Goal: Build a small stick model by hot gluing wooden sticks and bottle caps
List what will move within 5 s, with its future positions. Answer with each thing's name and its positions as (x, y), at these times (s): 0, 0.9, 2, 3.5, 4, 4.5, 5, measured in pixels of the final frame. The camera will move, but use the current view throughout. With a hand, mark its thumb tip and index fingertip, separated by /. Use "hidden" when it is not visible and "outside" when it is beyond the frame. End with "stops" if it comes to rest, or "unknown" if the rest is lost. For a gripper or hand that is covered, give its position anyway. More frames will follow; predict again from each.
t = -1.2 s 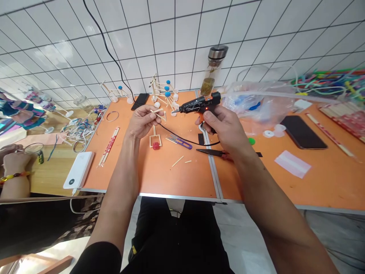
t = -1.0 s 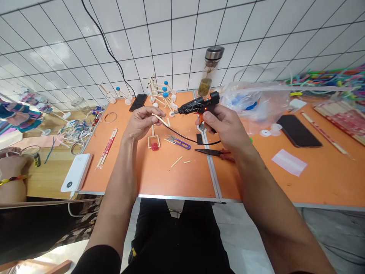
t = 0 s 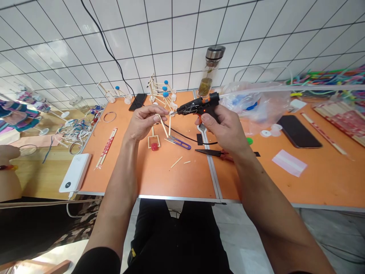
triangular wooden stick frame: (166, 124) (167, 125) (167, 124) (166, 125) (165, 125) (159, 119) (159, 108)
left hand: (161, 116)/(162, 114) (162, 116)/(161, 113) (162, 117)/(163, 114) (162, 116)/(162, 114) (160, 115)/(160, 113) (153, 109)/(153, 108) (156, 103)/(157, 104)

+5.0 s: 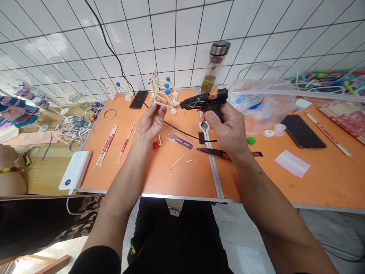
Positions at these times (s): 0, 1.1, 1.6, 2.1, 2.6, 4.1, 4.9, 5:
black hot glue gun: (205, 102) (208, 105) (199, 115) (200, 118) hidden hidden hidden hidden
triangular wooden stick frame: (160, 105) (157, 101) (158, 101) (167, 104) (179, 109) (191, 110) (183, 107) (180, 105)
left hand: (158, 100)/(159, 101) (152, 104)/(154, 98) (156, 105)/(158, 100) (162, 107)/(166, 101) (172, 111)/(176, 106) (187, 118)/(185, 119) (183, 109)/(178, 115) (181, 106)/(176, 114)
right hand: (205, 110)/(201, 111) (203, 111)/(208, 115) (200, 118)/(198, 124) (205, 118)/(212, 123) (178, 124)/(184, 118) (186, 118)/(188, 120) (177, 124)/(186, 117) (178, 124)/(185, 117)

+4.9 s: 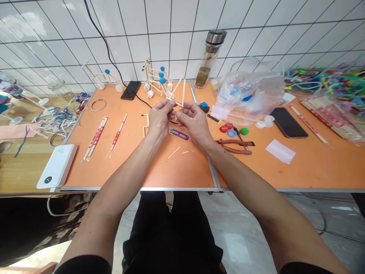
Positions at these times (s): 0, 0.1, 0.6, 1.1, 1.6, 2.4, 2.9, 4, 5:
triangular wooden stick frame: (179, 94) (176, 93) (171, 90) (166, 87) (166, 89) (167, 88) (182, 94) (189, 96) (189, 96)
short wooden stick piece: (185, 152) (185, 152) (185, 152) (185, 152) (185, 152) (193, 138) (192, 111) stops
left hand: (179, 97)/(174, 103) (177, 94)/(172, 103) (171, 90)/(167, 100) (165, 83)/(162, 98) (161, 84)/(161, 96) (166, 88)/(162, 98) (179, 93)/(172, 101) (184, 100)/(179, 106) (185, 98)/(180, 105)
right hand: (173, 112)/(182, 106) (175, 112)/(181, 106) (187, 108)/(188, 103) (185, 116)/(181, 115) (190, 146)/(190, 150) (196, 137)/(195, 140) (195, 110)/(191, 113) stops

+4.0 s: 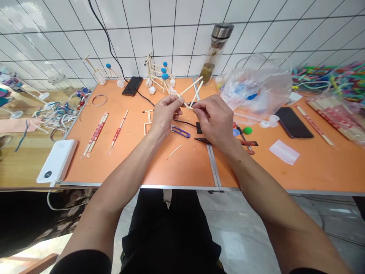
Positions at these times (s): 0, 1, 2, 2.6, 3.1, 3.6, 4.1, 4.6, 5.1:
triangular wooden stick frame: (192, 93) (192, 92) (190, 92) (186, 92) (181, 93) (180, 94) (180, 97) (179, 98) (178, 99)

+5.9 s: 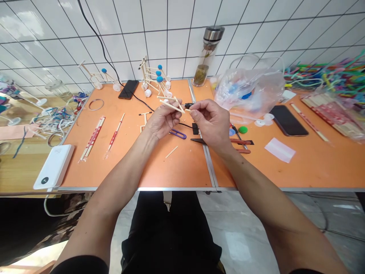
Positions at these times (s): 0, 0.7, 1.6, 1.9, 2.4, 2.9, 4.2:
triangular wooden stick frame: (172, 103) (170, 102) (158, 94) (156, 91) (163, 92) (164, 89) (176, 102)
short wooden stick piece: (188, 110) (193, 110) (190, 119) hidden hidden hidden hidden
left hand: (183, 101)/(180, 102) (178, 97)/(176, 98) (162, 94)/(162, 91) (161, 89)/(162, 95) (163, 89)/(160, 97) (164, 90)/(160, 100) (177, 105)/(175, 108)
right hand: (188, 108)/(190, 112) (194, 104)/(196, 107) (191, 119)/(191, 118) (181, 196)/(180, 207) (179, 133)/(176, 139) (181, 111)/(177, 110) (180, 111)/(178, 110)

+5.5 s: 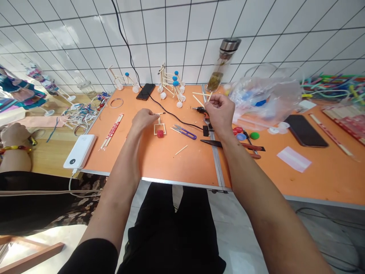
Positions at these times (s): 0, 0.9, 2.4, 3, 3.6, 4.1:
triangular wooden stick frame: (201, 97) (200, 99) (184, 109) (183, 112) (181, 112) (179, 112)
rectangular stick frame with red cap: (160, 129) (161, 126) (167, 116) stops
left hand: (158, 118)/(153, 117) (158, 127)/(158, 124) (165, 111)/(165, 107) (167, 110)/(166, 108) stops
right hand: (207, 105)/(207, 101) (204, 105)/(204, 103) (186, 109)/(192, 109) (185, 113)/(190, 112) (184, 114)/(189, 113) (183, 114)/(187, 114)

